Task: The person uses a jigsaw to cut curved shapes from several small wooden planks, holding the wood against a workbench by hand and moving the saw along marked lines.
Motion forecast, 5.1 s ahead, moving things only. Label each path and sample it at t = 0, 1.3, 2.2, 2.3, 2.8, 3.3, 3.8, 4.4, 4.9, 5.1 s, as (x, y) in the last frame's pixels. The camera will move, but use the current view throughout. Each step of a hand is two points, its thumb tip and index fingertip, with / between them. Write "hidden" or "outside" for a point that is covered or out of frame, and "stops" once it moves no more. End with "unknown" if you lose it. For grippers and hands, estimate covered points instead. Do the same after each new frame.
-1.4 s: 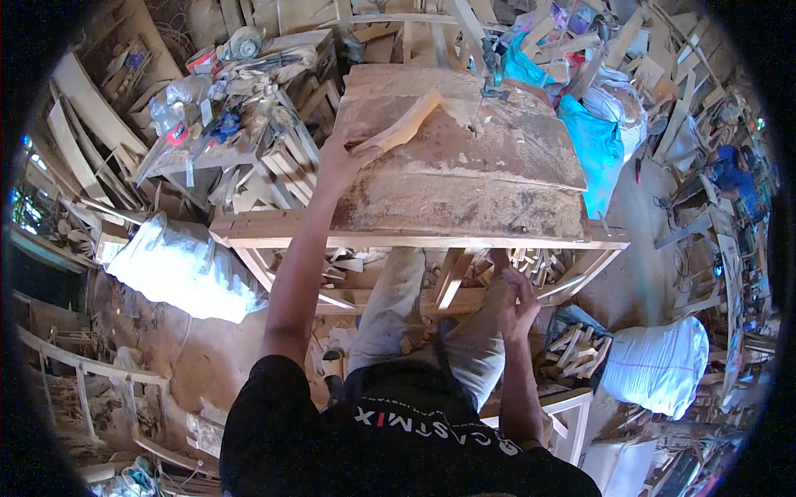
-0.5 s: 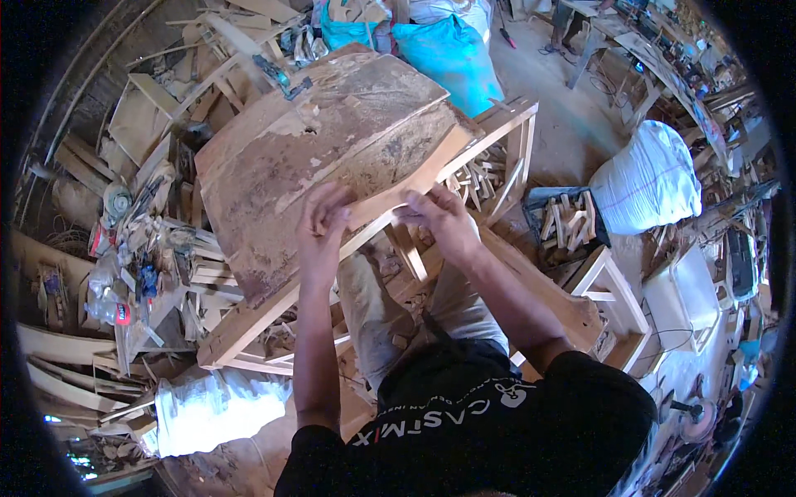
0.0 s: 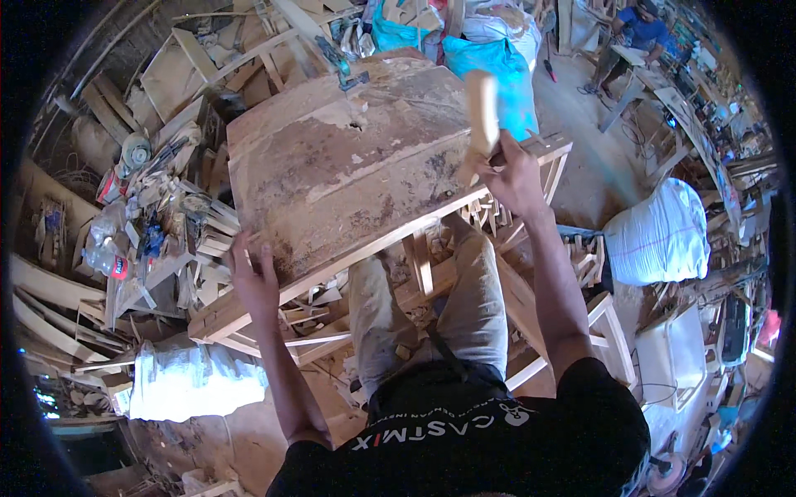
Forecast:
small curved wooden piece: (481, 118) (393, 141) (393, 141) (393, 141) (393, 141) (386, 141) (584, 269) (609, 273) (628, 269) (628, 269)
long wooden plank: (521, 304) (521, 304) (521, 304) (521, 304) (521, 304) (521, 304) (521, 304) (521, 304) (521, 304) (534, 328)
left hand: (266, 246)/(249, 233) (269, 248)/(256, 237) (239, 249)/(237, 244) (235, 249)/(235, 249) (222, 244)/(216, 247) (234, 227)/(222, 232) (231, 232)/(219, 237) (230, 238)/(218, 243) (231, 234)/(219, 240) (238, 234)/(227, 240)
right hand: (480, 158)/(494, 146) (457, 124)/(452, 112) (545, 281)/(547, 276) (522, 289)/(526, 285) (484, 184)/(500, 164) (404, 153)/(416, 126) (561, 298)/(562, 295) (600, 285)/(608, 290) (588, 358)/(599, 371) (578, 367)/(581, 382)

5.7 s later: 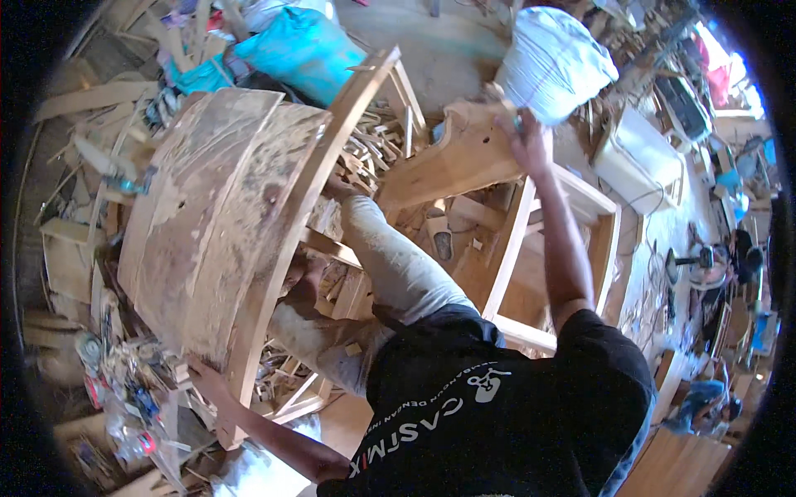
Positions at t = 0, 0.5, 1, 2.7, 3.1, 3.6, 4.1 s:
long wooden plank: (454, 159) (519, 24) (408, 155) (219, 241) (210, 238) (215, 228) (209, 243)
left hand: (188, 356)/(184, 360) (397, 204)/(349, 151) (325, 266)/(278, 232) (152, 242)/(137, 246) (148, 240)/(132, 244) (147, 228)/(133, 234) (209, 265)/(163, 247)

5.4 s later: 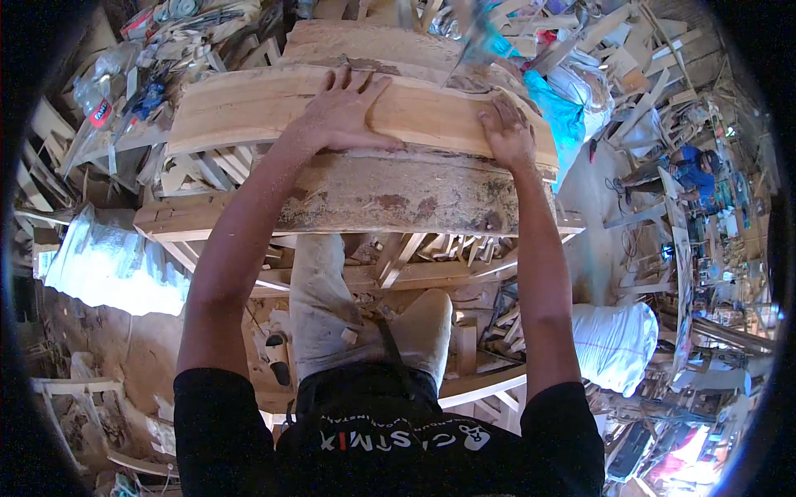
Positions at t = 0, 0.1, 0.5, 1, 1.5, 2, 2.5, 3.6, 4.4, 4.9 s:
long wooden plank: (373, 111) (371, 110) (373, 112) (415, 113) (403, 104) (378, 105) (385, 108) (383, 102) (348, 79) (346, 79)
left hand: (393, 149)/(383, 75) (391, 148)/(381, 73) (382, 147)/(373, 74) (388, 141)/(386, 76) (350, 126)/(358, 69) (378, 143)/(359, 70) (401, 145)/(385, 71) (402, 138)/(384, 68) (422, 133)/(393, 65) (415, 136)/(386, 65)
right hand: (479, 116)/(494, 98) (476, 116)/(491, 98) (469, 113)/(487, 95) (464, 112)/(485, 105) (445, 104)/(467, 89) (454, 110)/(464, 99) (474, 107)/(492, 88) (478, 104)/(491, 86) (497, 92)/(500, 80) (495, 94)/(497, 80)

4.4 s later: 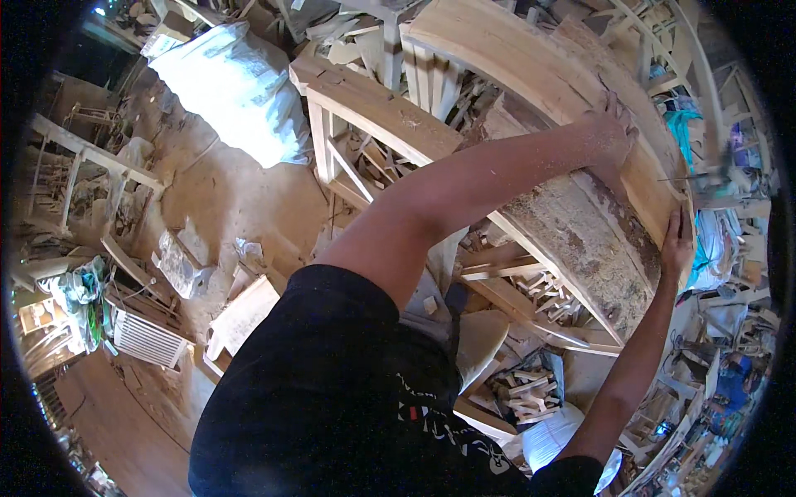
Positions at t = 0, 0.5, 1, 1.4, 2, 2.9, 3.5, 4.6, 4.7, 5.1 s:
long wooden plank: (585, 99) (583, 99) (585, 121) (587, 128) (625, 161) (612, 137) (602, 134) (605, 132) (601, 129) (612, 136)
right hand: (678, 213)/(685, 204) (675, 212)/(683, 202) (677, 210)/(691, 196) (670, 210)/(679, 204) (662, 212)/(674, 206) (655, 189)/(659, 198) (669, 203)/(681, 196) (673, 196)/(681, 190) (670, 193)/(680, 187) (671, 208)/(682, 204)

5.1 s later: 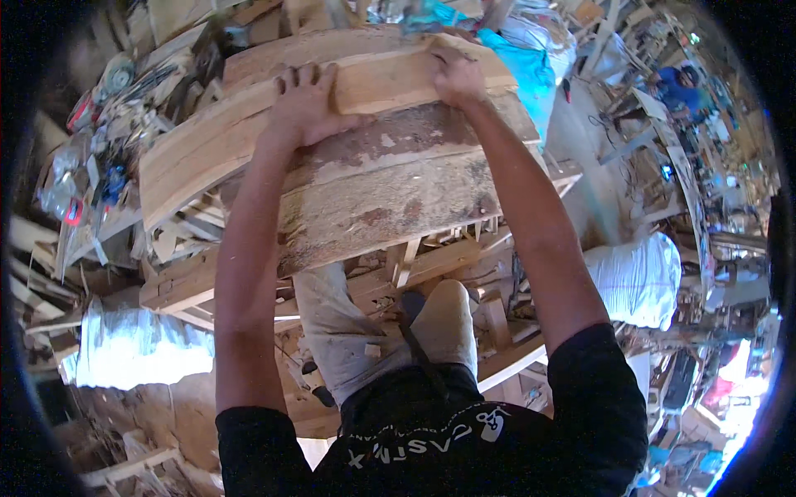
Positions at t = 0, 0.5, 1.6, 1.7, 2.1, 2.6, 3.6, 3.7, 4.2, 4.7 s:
long wooden plank: (323, 99) (292, 101) (285, 99) (284, 99) (295, 92) (297, 91) (280, 104) (289, 93) (280, 86) (293, 92)
left hand: (364, 123)/(330, 60) (336, 120)/(311, 64) (332, 116)/(307, 62) (333, 115)/(306, 61) (332, 114)/(308, 61) (333, 116)/(304, 61) (339, 115)/(303, 60) (365, 103)/(334, 52) (350, 104)/(312, 56) (356, 104)/(321, 49)
right hand: (431, 68)/(436, 54) (417, 65)/(414, 50) (405, 53)/(407, 46) (404, 53)/(405, 45) (407, 49)/(408, 42) (394, 65)/(404, 48) (399, 51)/(404, 39) (423, 48)/(421, 33) (413, 43)/(419, 30) (415, 43)/(419, 36)

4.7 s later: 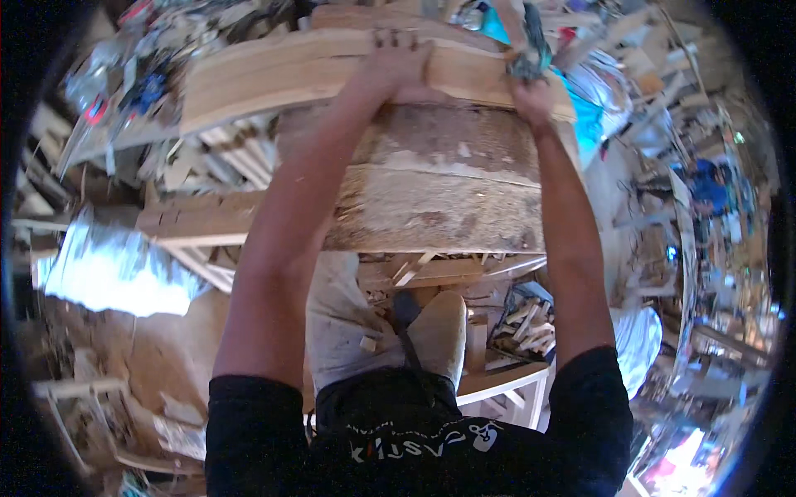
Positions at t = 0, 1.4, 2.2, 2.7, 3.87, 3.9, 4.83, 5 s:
long wooden plank: (383, 67) (388, 65) (388, 62) (393, 59) (293, 66) (296, 68) (372, 177) (375, 184)
short wooden slab with knot hole: hidden hidden hidden hidden (538, 124) (543, 131) (559, 207) (556, 222)
left hand: (445, 105)/(430, 38) (420, 101)/(405, 37) (414, 103)/(399, 38) (411, 101)/(399, 37) (404, 96)/(386, 34) (402, 99)/(385, 38) (389, 240)/(439, 164) (388, 245)/(434, 172)
right hand: (513, 70)/(517, 65) (474, 67)/(481, 44) (470, 64)/(481, 44) (475, 65)/(487, 43) (516, 102)/(525, 85) (520, 111)/(528, 95) (520, 241)/(490, 238) (527, 279)/(507, 270)

